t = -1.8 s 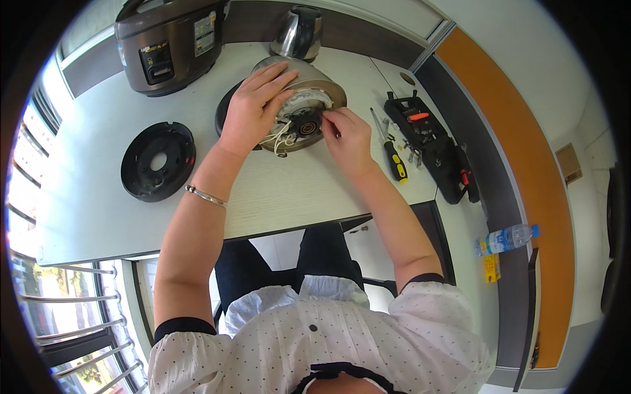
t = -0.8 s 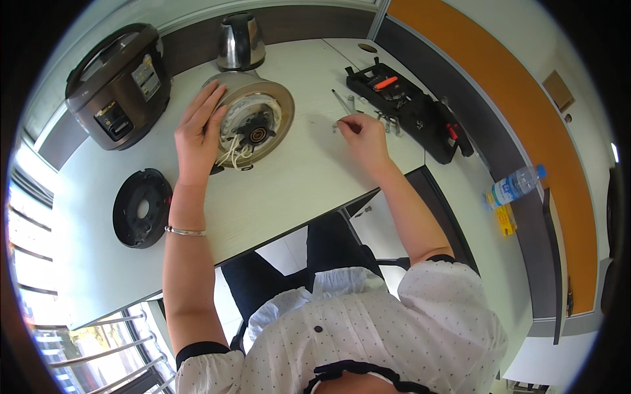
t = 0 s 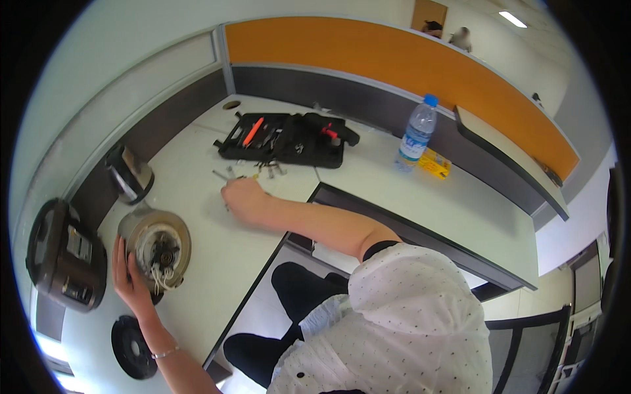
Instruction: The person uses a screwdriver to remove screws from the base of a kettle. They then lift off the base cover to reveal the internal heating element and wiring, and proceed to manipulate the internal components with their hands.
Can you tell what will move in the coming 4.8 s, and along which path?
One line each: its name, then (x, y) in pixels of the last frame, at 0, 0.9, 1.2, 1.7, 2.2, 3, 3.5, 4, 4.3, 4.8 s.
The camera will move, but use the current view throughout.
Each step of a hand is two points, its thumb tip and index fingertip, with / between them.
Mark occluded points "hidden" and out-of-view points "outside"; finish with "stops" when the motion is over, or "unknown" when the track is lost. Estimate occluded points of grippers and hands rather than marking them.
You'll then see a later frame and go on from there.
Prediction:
left hand: (130, 254)/(123, 237) (127, 257)/(120, 238) (126, 259)/(120, 239) (125, 258)/(120, 239) (137, 250)/(129, 231) (123, 264)/(118, 245) (121, 258)/(111, 241) (177, 261)/(154, 246) (177, 261)/(151, 246) (168, 261)/(152, 255)
right hand: (235, 202)/(234, 201) (165, 244)/(153, 211) (177, 247)/(152, 209) (182, 237)/(158, 210) (185, 219)/(166, 207) (174, 245)/(159, 204) (170, 247)/(154, 208) (168, 231)/(160, 206) stops

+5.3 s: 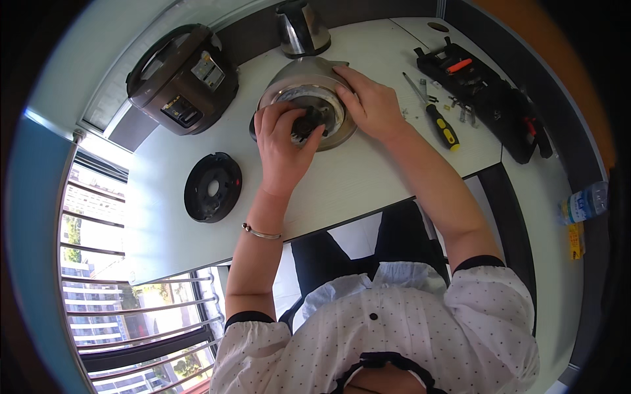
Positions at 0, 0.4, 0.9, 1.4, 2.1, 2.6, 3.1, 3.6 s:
black thermostat coupler with wires: (306, 123) (322, 120) (329, 118) (325, 119) (305, 118) (287, 130) (326, 118) (320, 110)
left hand: (316, 131)/(303, 112) (323, 138)/(307, 108) (313, 135)/(304, 110) (307, 137)/(301, 111) (306, 134)/(292, 108) (323, 130)/(279, 89) (305, 126)/(269, 95) (303, 129)/(269, 95)
right hand: (338, 88)/(338, 70) (341, 84)/(342, 71) (338, 83)/(339, 69) (339, 80)/(340, 68) (333, 111)/(314, 89) (331, 119)/(322, 99) (320, 127)/(316, 110) (320, 118)/(315, 105)

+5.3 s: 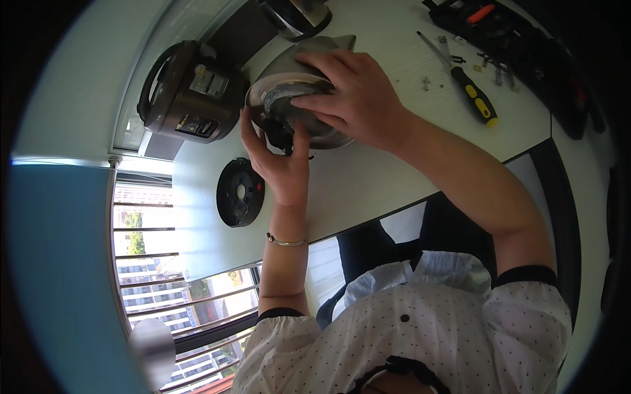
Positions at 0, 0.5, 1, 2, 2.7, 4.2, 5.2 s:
steel kettle with exposed heating plate: (300, 97) (299, 95) (299, 95) (320, 86) (330, 77) (316, 85) (306, 92)
black thermostat coupler with wires: (279, 136) (275, 135) (273, 136) (278, 127) (299, 101) (291, 112) (278, 116)
left hand: (300, 125)/(247, 108) (289, 127)/(243, 106) (284, 128)/(243, 106) (331, 132)/(261, 92) (311, 120)/(274, 95) (292, 118)/(262, 96) (280, 121)/(254, 96)
right hand: (319, 113)/(300, 102) (311, 113)/(298, 103) (311, 112)/(299, 101) (335, 76)/(322, 66) (350, 68)/(344, 59) (329, 83)/(317, 71) (337, 86)/(302, 58)

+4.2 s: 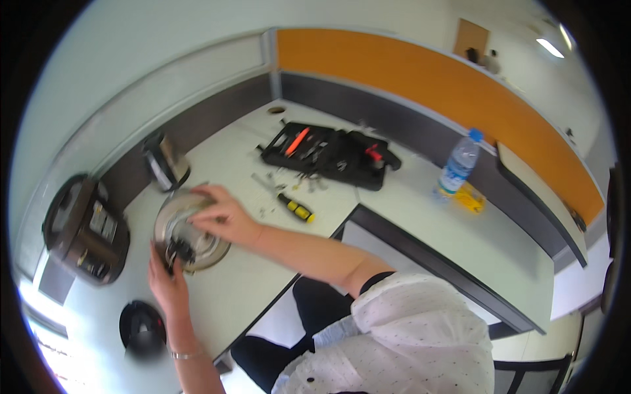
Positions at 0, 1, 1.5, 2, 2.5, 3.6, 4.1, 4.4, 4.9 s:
steel kettle with exposed heating plate: (192, 229) (187, 235) (182, 234) (179, 233) (184, 237) (196, 225) (201, 217) stops
black thermostat coupler with wires: (180, 250) (171, 254) (168, 262) (161, 268) (171, 263) (181, 260) stops
left hand: (176, 258)/(153, 239) (167, 261)/(147, 239) (159, 269)/(143, 246) (157, 276)/(141, 249) (164, 270)/(146, 248) (189, 251)/(162, 233) (195, 249)/(166, 232) stops
right hand: (202, 226)/(194, 217) (209, 227)/(187, 208) (203, 226)/(185, 213) (199, 230)/(182, 217) (206, 222)/(187, 212) (225, 187)/(210, 179) (234, 177)/(223, 165) stops

